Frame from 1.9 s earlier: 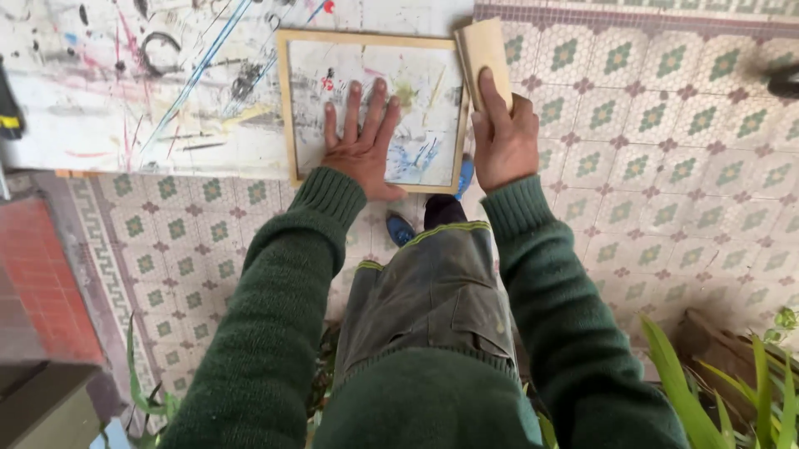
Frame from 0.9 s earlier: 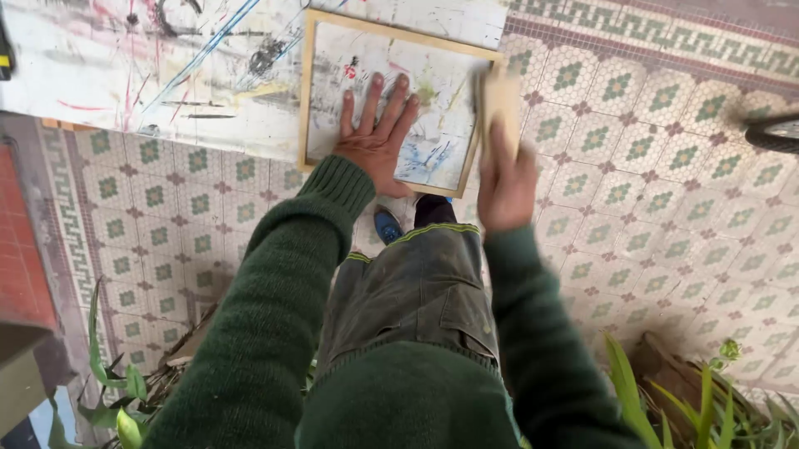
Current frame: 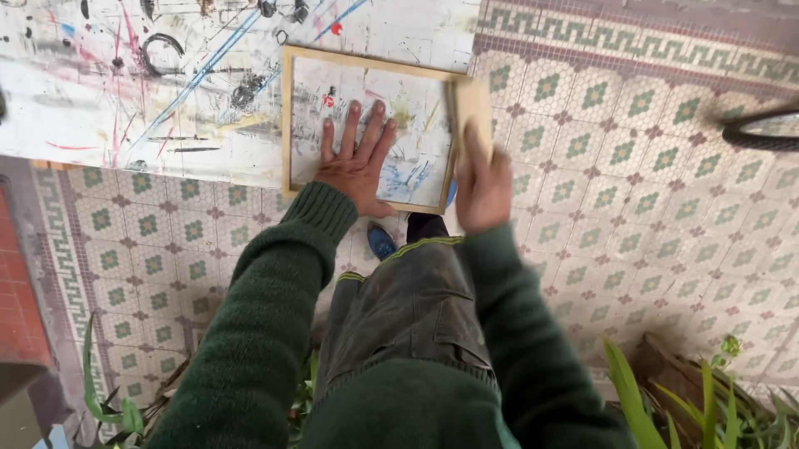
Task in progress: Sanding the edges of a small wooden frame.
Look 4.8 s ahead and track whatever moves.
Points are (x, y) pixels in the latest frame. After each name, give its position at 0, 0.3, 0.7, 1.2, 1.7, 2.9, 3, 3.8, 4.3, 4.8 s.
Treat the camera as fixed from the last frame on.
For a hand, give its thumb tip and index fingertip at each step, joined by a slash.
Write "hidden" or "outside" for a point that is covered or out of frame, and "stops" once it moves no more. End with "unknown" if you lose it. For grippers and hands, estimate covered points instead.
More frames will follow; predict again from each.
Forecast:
wooden sanding block: (473, 131) (469, 147) (466, 191) (468, 142) (467, 102) (459, 213) (466, 131) (460, 218) (453, 211) (464, 149)
right hand: (460, 171)/(470, 137) (465, 175)/(472, 143) (456, 216)/(464, 187) (456, 168)/(468, 135) (460, 141)/(471, 108) (454, 230)/(456, 205) (461, 156)/(470, 122) (453, 239)/(460, 209) (450, 218)/(461, 192) (468, 162)/(479, 128)

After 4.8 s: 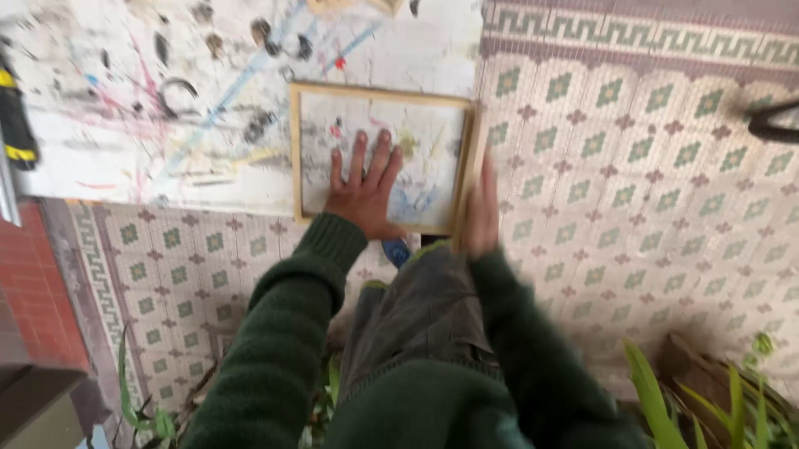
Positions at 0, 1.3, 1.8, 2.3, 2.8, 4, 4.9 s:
wooden sanding block: (473, 177) (465, 215) (480, 143) (479, 132) (485, 109) (462, 233) (468, 225)
right hand: (478, 192)/(488, 154) (476, 203)/(481, 173) (492, 141)/(484, 119) (476, 181)/(488, 150) (498, 112)/(496, 83) (462, 221)/(476, 190) (464, 242)/(466, 212)

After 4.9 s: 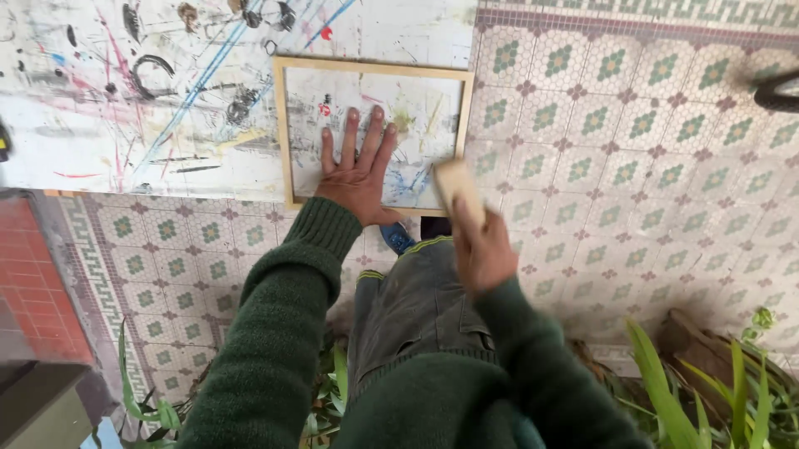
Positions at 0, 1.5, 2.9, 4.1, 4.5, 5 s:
small rectangular wooden frame: (372, 137) (373, 129) (373, 130) (366, 128) (368, 123) (312, 85)
wooden sanding block: (463, 208) (456, 214) (462, 189) (463, 179) (466, 146) (486, 393)
left hand: (399, 221)/(386, 123) (398, 217)/(387, 118) (399, 215)/(387, 122) (396, 211)/(385, 114) (391, 216)/(384, 118) (327, 187)/(333, 157)
right hand: (459, 227)/(462, 195) (466, 213)/(470, 184) (473, 180)/(476, 147) (451, 196)/(466, 167) (465, 176)/(465, 142) (476, 395)/(504, 380)

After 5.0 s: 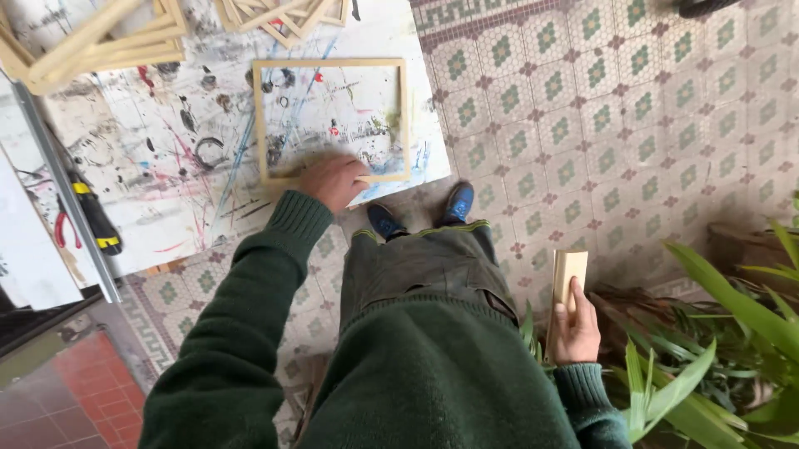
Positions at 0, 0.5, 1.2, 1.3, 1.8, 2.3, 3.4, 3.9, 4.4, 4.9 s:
small rectangular wooden frame: (332, 121) (323, 136) (377, 156) (398, 150) (374, 146) (385, 145) (399, 140) stops
wooden sanding block: (568, 299) (552, 271) (547, 270) (542, 265) (543, 258) (501, 194) (463, 142) (471, 178) (472, 191) (466, 156)
left hand: (370, 190)/(365, 168) (360, 193)/(356, 195) (359, 233)/(354, 230) (398, 229)/(395, 220) (418, 213)/(419, 208) (438, 220)/(416, 145) (450, 208)/(429, 142) (445, 202)/(428, 136) (452, 193)/(425, 135) (451, 203)/(429, 139)
right hand: (560, 306)/(577, 282) (546, 282)/(558, 252) (543, 281)/(553, 250) (539, 277)/(548, 246) (540, 267)/(550, 237) (504, 201)/(504, 169) (459, 140)/(459, 117) (468, 169)/(465, 145) (471, 182)/(468, 162) (461, 141)/(459, 120)

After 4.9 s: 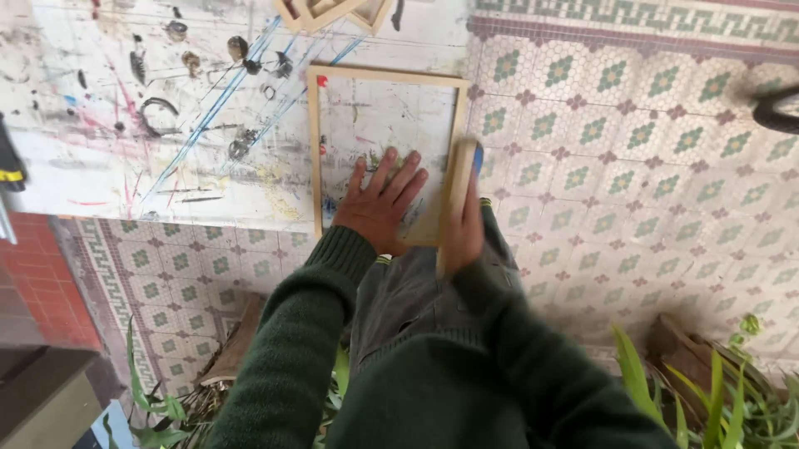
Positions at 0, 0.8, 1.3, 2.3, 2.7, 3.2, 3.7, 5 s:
small rectangular wooden frame: (386, 156) (389, 149) (390, 155) (390, 148) (391, 142) (388, 145) (385, 146) (393, 140)
wooden sanding block: (456, 207) (455, 228) (457, 237) (471, 150) (467, 176) (467, 157) (461, 139) (455, 209)
left hand: (415, 252)/(422, 171) (426, 240)/(412, 159) (419, 243)/(412, 165) (419, 243)/(412, 160) (419, 241)/(412, 158) (415, 245)/(411, 158) (415, 245)/(411, 157) (411, 234)/(412, 145)
right hand: (456, 190)/(467, 160) (454, 214)/(466, 182) (461, 217)/(471, 184) (469, 153)/(484, 119) (465, 168)/(478, 139) (465, 156)/(481, 125) (463, 146)/(476, 109) (451, 227)/(453, 200)

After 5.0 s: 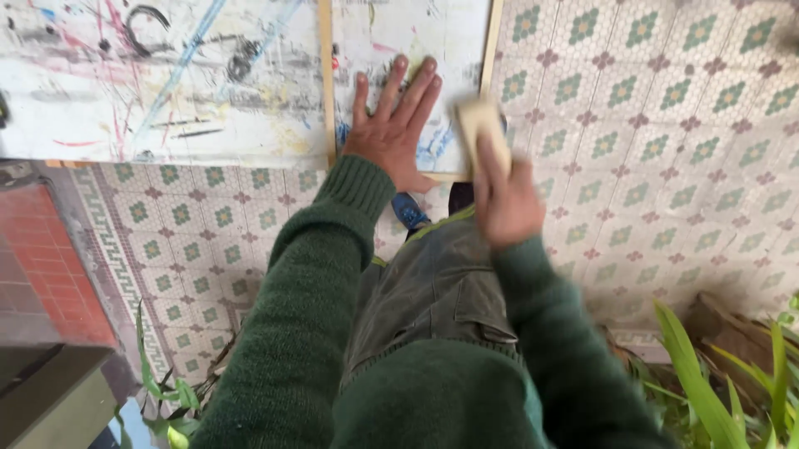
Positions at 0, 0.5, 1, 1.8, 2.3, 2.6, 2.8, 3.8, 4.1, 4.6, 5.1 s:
wooden sanding block: (484, 152) (488, 96) (500, 31) (491, 160) (490, 100) (482, 152) (491, 42) outside (483, 150) (483, 140) (481, 97)
left hand: (430, 190)/(433, 77) (425, 189)/(429, 77) (430, 195)/(433, 82) (431, 199)/(435, 90) (429, 200)/(429, 93) (430, 202)/(430, 93) (428, 201)/(429, 88) stops
right hand: (479, 175)/(482, 140) (483, 124)/(491, 78) (493, 63)/(507, 14) (485, 172)/(493, 133) (493, 130)/(497, 85) (481, 166)/(488, 124) (491, 78)/(495, 27) (499, 32)/outside (486, 180)/(489, 142) (473, 166)/(479, 124) (477, 123)/(484, 79)

